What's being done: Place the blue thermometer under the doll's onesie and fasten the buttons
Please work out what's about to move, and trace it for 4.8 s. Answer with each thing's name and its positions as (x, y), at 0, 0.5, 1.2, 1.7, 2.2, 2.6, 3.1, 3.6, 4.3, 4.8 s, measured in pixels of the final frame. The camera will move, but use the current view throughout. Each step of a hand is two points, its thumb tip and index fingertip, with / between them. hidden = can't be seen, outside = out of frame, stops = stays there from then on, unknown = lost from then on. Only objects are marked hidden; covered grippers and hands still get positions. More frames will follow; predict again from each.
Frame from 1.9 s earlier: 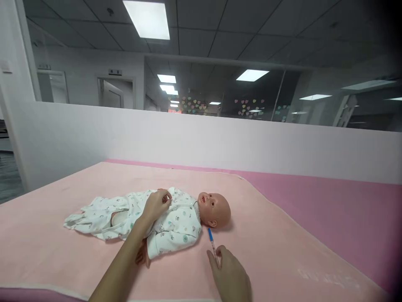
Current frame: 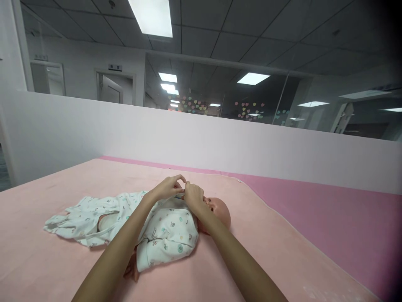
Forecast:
left hand: (184, 190)/(187, 184) (173, 182)/(175, 179) (173, 199)/(166, 200) (172, 199)/(165, 202) (171, 199)/(165, 200) (170, 198)/(165, 199) stops
right hand: (180, 192)/(183, 186) (187, 199)/(188, 201) (204, 193)/(200, 191) (215, 195)/(211, 203) (217, 195)/(214, 188) (216, 195)/(211, 202) (216, 195)/(212, 201) (216, 195)/(210, 199) (215, 195)/(212, 192) (215, 195)/(210, 198)

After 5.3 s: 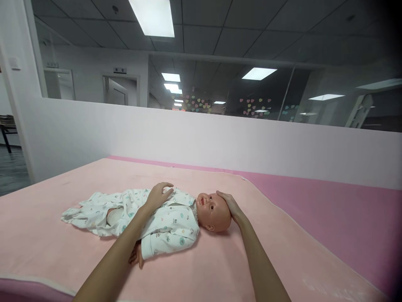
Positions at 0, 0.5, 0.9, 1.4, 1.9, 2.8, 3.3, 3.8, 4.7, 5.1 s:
blue-capped thermometer: hidden hidden hidden hidden hidden hidden (202, 190) (192, 193) (227, 256) (217, 258)
left hand: (174, 190)/(174, 188) (182, 201)/(183, 200) (179, 193)/(179, 191) (179, 196)/(178, 194) (179, 197)/(178, 194) (180, 197)/(179, 195) (180, 198)/(183, 193) (180, 201)/(182, 195) (181, 203)/(182, 206) (182, 205)/(182, 210)
right hand: (217, 192)/(212, 197) (222, 188)/(221, 187) (192, 201)/(189, 203) (191, 201)/(191, 199) (192, 202)/(191, 202) (189, 197)/(188, 200) (221, 184)/(215, 189) (207, 188)/(204, 190) (228, 251)/(232, 258) (220, 259)/(222, 269)

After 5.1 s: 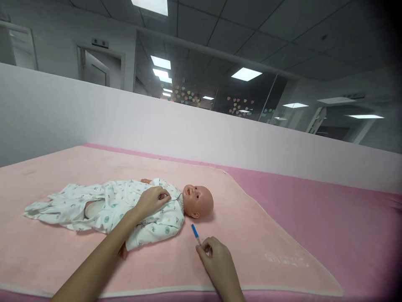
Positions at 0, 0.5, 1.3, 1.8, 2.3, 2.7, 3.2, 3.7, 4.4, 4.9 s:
doll's white patterned onesie: (133, 212) (136, 214) (139, 213) (141, 214) (140, 214) stops
left hand: (169, 196)/(169, 201) (167, 190)/(168, 193) (173, 194)/(177, 194) stops
right hand: (202, 243)/(204, 251) (175, 200)/(172, 199) (177, 201)/(172, 200) (177, 198)/(171, 198) (177, 198)/(173, 197) stops

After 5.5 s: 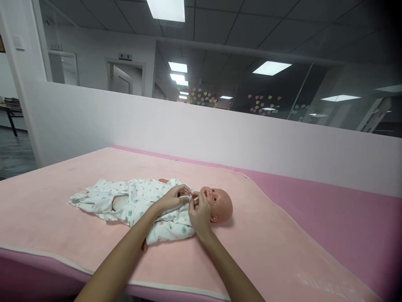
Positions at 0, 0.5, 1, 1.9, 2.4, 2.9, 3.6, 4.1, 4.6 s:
left hand: (190, 199)/(192, 194) (179, 192)/(181, 192) (177, 197)/(180, 195) (177, 194)/(179, 192) (176, 197)/(180, 191) (176, 198)/(178, 189) (175, 197)/(178, 190) (175, 194)/(178, 191) (166, 195)/(168, 191)
right hand: (193, 200)/(191, 197) (193, 200)/(189, 198) (181, 197)/(177, 197) stops

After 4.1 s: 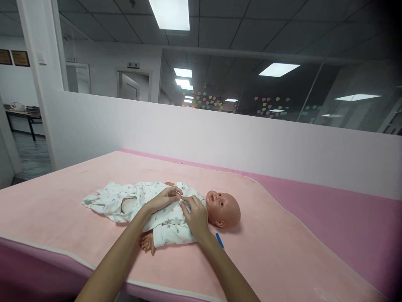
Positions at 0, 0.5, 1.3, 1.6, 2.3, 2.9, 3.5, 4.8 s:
blue-capped thermometer: (223, 247) (223, 247) (223, 247) (223, 247) (223, 247) (223, 247) (223, 247) (229, 260)
left hand: (182, 198)/(184, 195) (173, 199)/(175, 195) (167, 199)/(171, 193) (167, 197)/(169, 191) (166, 201)/(169, 193) (165, 200)/(169, 195) (164, 201)/(169, 195) (162, 188)/(160, 190)
right hand: (183, 202)/(182, 201) (185, 202)/(183, 201) (169, 203)/(169, 204) (169, 200)/(168, 201) (171, 200)/(170, 202) (171, 199)/(170, 201) (168, 204)/(168, 200) (235, 270)/(232, 275)

